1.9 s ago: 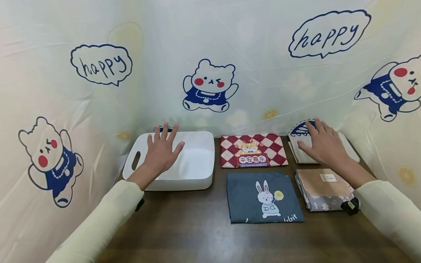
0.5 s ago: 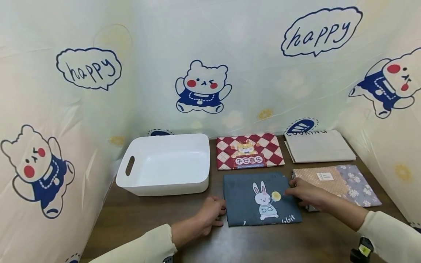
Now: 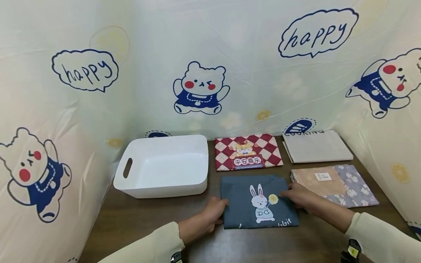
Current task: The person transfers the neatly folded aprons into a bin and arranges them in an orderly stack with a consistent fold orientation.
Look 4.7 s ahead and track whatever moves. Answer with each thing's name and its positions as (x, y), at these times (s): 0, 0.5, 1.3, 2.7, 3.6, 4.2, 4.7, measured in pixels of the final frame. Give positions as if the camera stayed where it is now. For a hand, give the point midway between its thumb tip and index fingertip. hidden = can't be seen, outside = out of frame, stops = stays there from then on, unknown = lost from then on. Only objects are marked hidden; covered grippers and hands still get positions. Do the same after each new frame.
gray-blue apron with rabbit print: (259, 201) (257, 202) (259, 200) (260, 191) (257, 187) (253, 181) (248, 174)
left hand: (221, 203) (220, 201) (224, 200) (220, 191) (217, 186) (212, 179) (206, 173)
right hand: (278, 194) (276, 192) (278, 189) (279, 177) (280, 175) (278, 170) (274, 162)

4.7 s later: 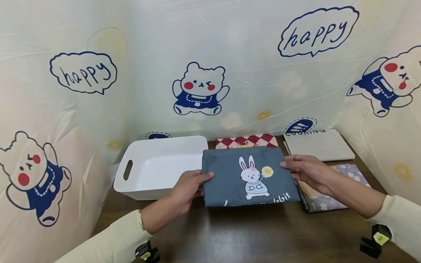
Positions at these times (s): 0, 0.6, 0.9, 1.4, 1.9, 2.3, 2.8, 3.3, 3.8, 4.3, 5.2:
gray-blue apron with rabbit print: (249, 175) (238, 172) (233, 169) (226, 168) (220, 167) (215, 166) (204, 165) (195, 164) (191, 162) (180, 158) (161, 159)
left hand: (206, 174) (195, 170) (191, 169) (185, 168) (180, 168) (175, 168) (164, 167) (155, 165) (151, 166) (141, 161) (120, 159)
right hand: (275, 162) (265, 159) (261, 158) (254, 154) (248, 153) (242, 151) (232, 152) (223, 150) (217, 147) (207, 145) (187, 149)

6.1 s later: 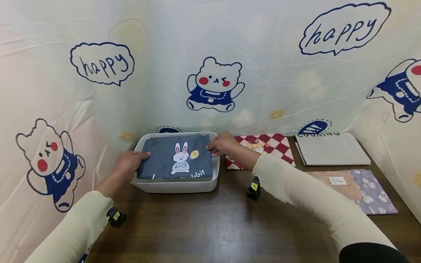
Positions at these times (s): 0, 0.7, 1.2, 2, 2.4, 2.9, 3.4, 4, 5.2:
gray-blue apron with rabbit print: (176, 156) (181, 168) stops
red and cream checkered apron: (260, 149) (260, 149) (260, 149) (260, 149) (260, 149) (260, 149) (260, 149) (264, 153) (267, 160)
right hand: (200, 148) (201, 147) (207, 144) (248, 142) (272, 144) (287, 149) (286, 147) (287, 152) (288, 154)

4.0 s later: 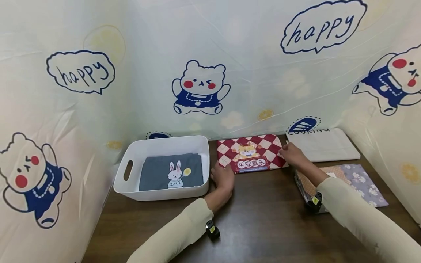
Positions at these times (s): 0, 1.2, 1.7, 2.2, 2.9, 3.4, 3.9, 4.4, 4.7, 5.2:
red and cream checkered apron: (252, 154) (255, 161) (257, 160) (260, 157) (263, 154) (263, 151) (258, 151) (255, 152) stops
left hand: (218, 164) (218, 166) (221, 166) (224, 162) (225, 158) (223, 154) (216, 154) (212, 154) stops
right hand: (277, 151) (278, 153) (282, 148) (284, 144) (287, 140) stops

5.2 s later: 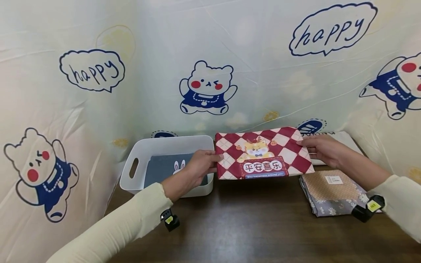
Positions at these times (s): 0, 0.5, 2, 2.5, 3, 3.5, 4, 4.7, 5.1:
red and cream checkered apron: (262, 153) (261, 154) (246, 155) (241, 156) (234, 155) (230, 156) (224, 155) (216, 153) (211, 153)
left hand: (216, 153) (215, 152) (196, 155) (191, 157) (184, 156) (180, 155) (174, 155) (167, 153) (161, 153)
right hand: (292, 140) (293, 140) (277, 142) (272, 143) (266, 144) (262, 143) (256, 142) (249, 142) (244, 142)

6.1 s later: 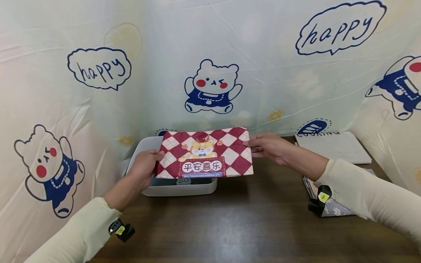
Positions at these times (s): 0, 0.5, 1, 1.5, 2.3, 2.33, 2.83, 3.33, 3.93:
red and cream checkered apron: (205, 153) (196, 152) (191, 153) (185, 154) (176, 156) (176, 156) (173, 157) stops
left hand: (156, 151) (149, 150) (144, 152) (138, 152) (128, 153) (128, 153) (126, 154) stops
right hand: (238, 142) (231, 143) (225, 143) (218, 145) (208, 147) (208, 147) (205, 148) stops

